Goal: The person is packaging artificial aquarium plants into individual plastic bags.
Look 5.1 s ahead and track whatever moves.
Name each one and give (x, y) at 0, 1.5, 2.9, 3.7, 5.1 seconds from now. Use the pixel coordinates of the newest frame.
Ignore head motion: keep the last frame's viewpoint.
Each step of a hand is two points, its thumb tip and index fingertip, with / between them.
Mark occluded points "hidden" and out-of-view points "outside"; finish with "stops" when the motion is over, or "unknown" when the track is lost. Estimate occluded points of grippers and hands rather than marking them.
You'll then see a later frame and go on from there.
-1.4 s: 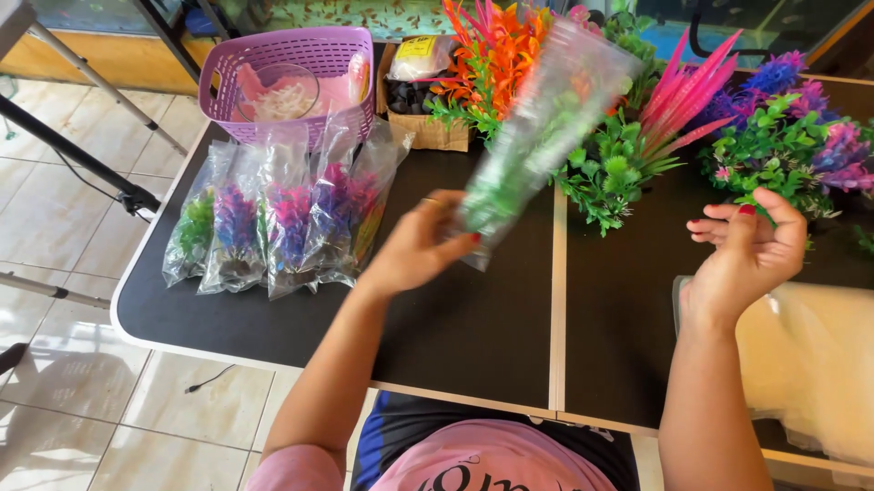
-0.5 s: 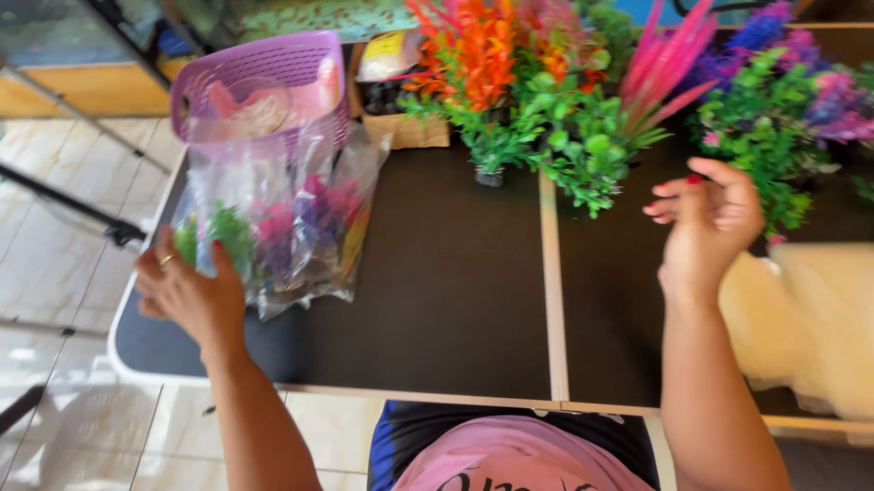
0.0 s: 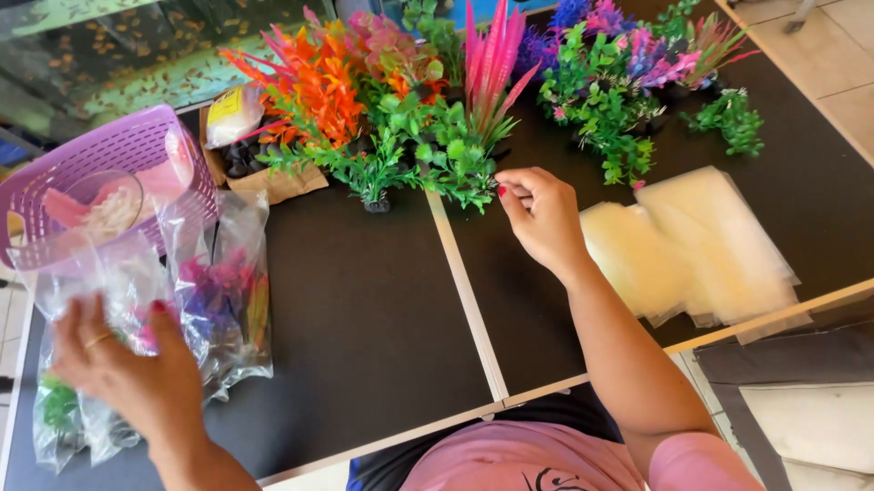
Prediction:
clear plastic bag: hidden (611, 182) (404, 262) (397, 242) (447, 301)
left hand: (152, 304)/(99, 294) (451, 312)/(449, 283) (370, 242)/(352, 226) (322, 237)/(330, 252) (403, 256)/(404, 256)
right hand: (503, 192)/(493, 180) (675, 155)/(648, 163) (433, 247)/(429, 246) (447, 225)/(454, 219) (410, 264)/(426, 275)

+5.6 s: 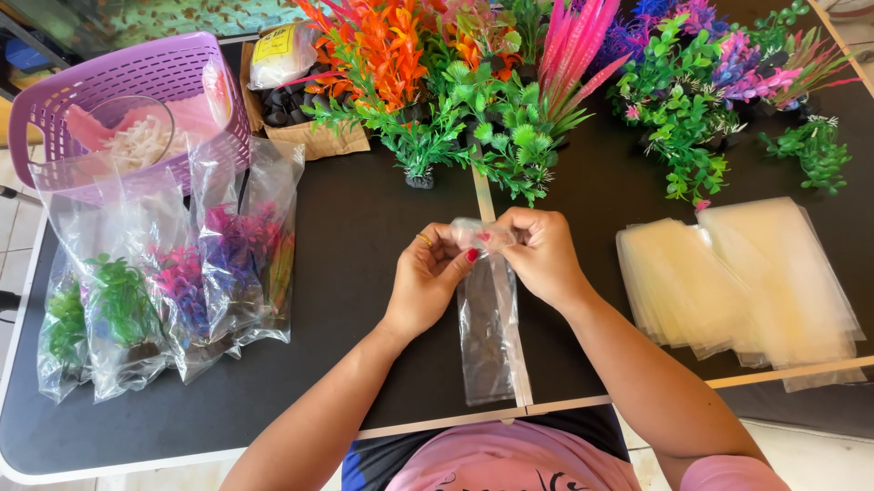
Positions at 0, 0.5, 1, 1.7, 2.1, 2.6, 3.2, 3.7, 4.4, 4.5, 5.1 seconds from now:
clear plastic bag: (488, 311) (469, 276) (481, 272) (497, 234) (491, 248) (490, 253) (473, 234) (467, 294) (463, 295) (465, 298) (471, 302)
left hand: (480, 252)/(470, 245) (478, 250)/(466, 275) (482, 262)/(478, 260) (472, 264)/(467, 273) (490, 260)/(480, 246) (487, 260)/(490, 256) (465, 240)/(460, 232) (480, 257)/(458, 253) (473, 249)/(456, 255) (481, 259)/(461, 260) (473, 248)/(465, 249)
right hand: (481, 234)/(490, 246) (502, 205)/(493, 228) (484, 217)/(486, 209) (488, 215)/(488, 209) (486, 217)/(489, 218) (504, 204)/(504, 216) (475, 250)/(466, 254) (457, 256)/(457, 233) (475, 225)/(476, 197) (488, 219)/(483, 213) (488, 216)/(485, 210)

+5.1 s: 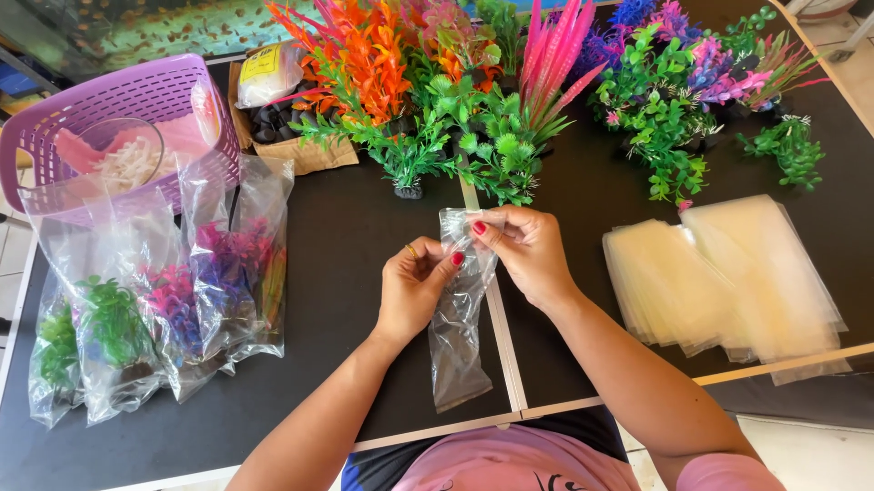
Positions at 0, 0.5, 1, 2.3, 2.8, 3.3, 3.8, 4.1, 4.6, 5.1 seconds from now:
clear plastic bag: (460, 310) (468, 317) (471, 309) (449, 268) (451, 271) (453, 275) (456, 273) (459, 278) (439, 300) (437, 309)
green plant with pink flower: (676, 170) (676, 170) (676, 170) hidden (652, 140) (657, 137) (571, 157) (498, 151) (501, 145) (518, 162)
left hand: (460, 256)/(454, 258) (471, 259)/(464, 263) (478, 266)/(474, 262) (426, 232)/(430, 238) (431, 239)/(433, 240) (435, 240)/(436, 243) (434, 239)/(436, 243) (439, 245)/(436, 232) (450, 246)/(443, 251) (457, 252)/(443, 252)
right hand: (473, 224)/(470, 218) (483, 218)/(482, 221) (486, 212)/(488, 228) (592, 166)/(592, 157) (642, 161)/(648, 133) (645, 153)/(648, 134) (589, 128)/(584, 116) (520, 157)/(511, 132) (494, 204)/(513, 183) (505, 201)/(508, 174)

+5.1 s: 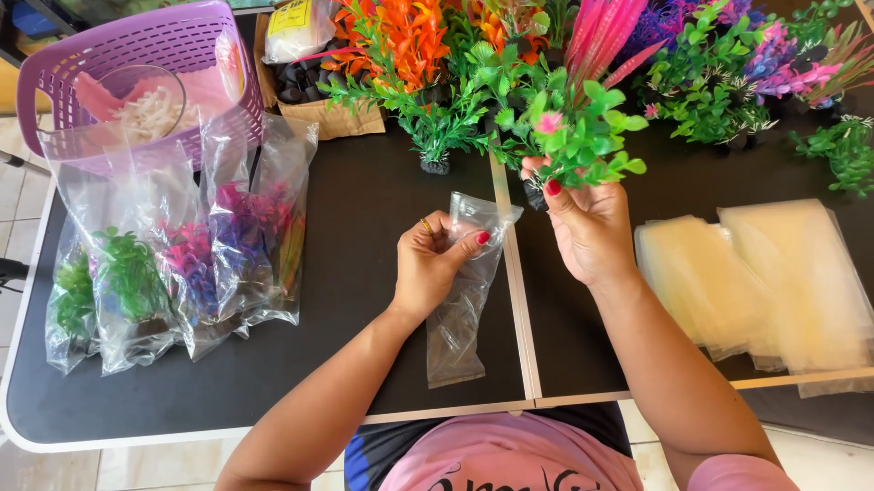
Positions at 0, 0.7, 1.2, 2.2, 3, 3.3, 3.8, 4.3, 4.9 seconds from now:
clear plastic bag: (462, 291) (466, 294) (466, 294) (466, 296) (466, 300) (464, 308) stops
green plant with pink flower: (574, 140) (589, 173) (576, 191) (569, 210) (546, 203) (530, 204) (514, 197) (492, 190) (478, 181)
left hand: (487, 233)/(472, 232) (490, 236)/(477, 232) (495, 240)/(476, 233) (498, 239)/(478, 231) (499, 242)/(487, 221) (494, 236)/(488, 215) (489, 235)/(485, 219) (482, 233)/(471, 197) (471, 226)/(467, 221)
right hand: (545, 183)/(552, 154) (546, 188)/(554, 159) (533, 199)/(542, 172) (537, 217)/(542, 193) (517, 223)/(514, 183) (516, 220)/(512, 195) (506, 220)/(518, 182) (503, 217)/(532, 191) (492, 230)/(496, 211)

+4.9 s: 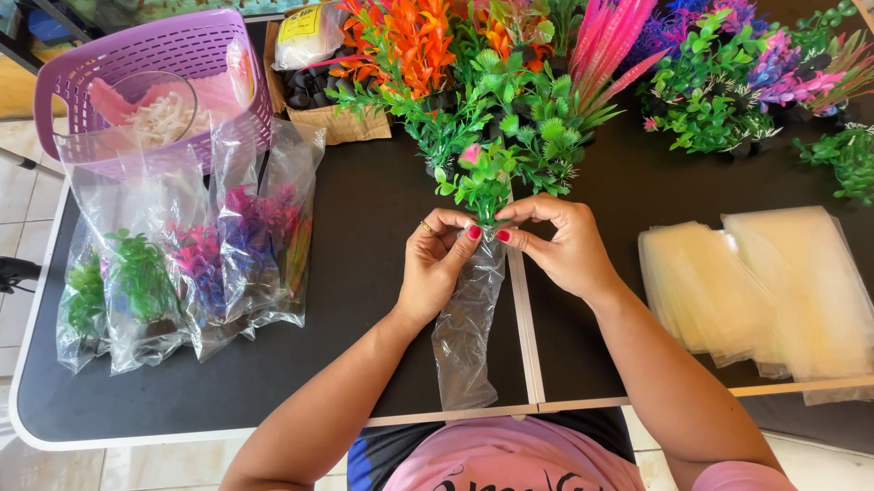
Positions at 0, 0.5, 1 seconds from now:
clear plastic bag: (467, 316) (474, 320) (495, 336)

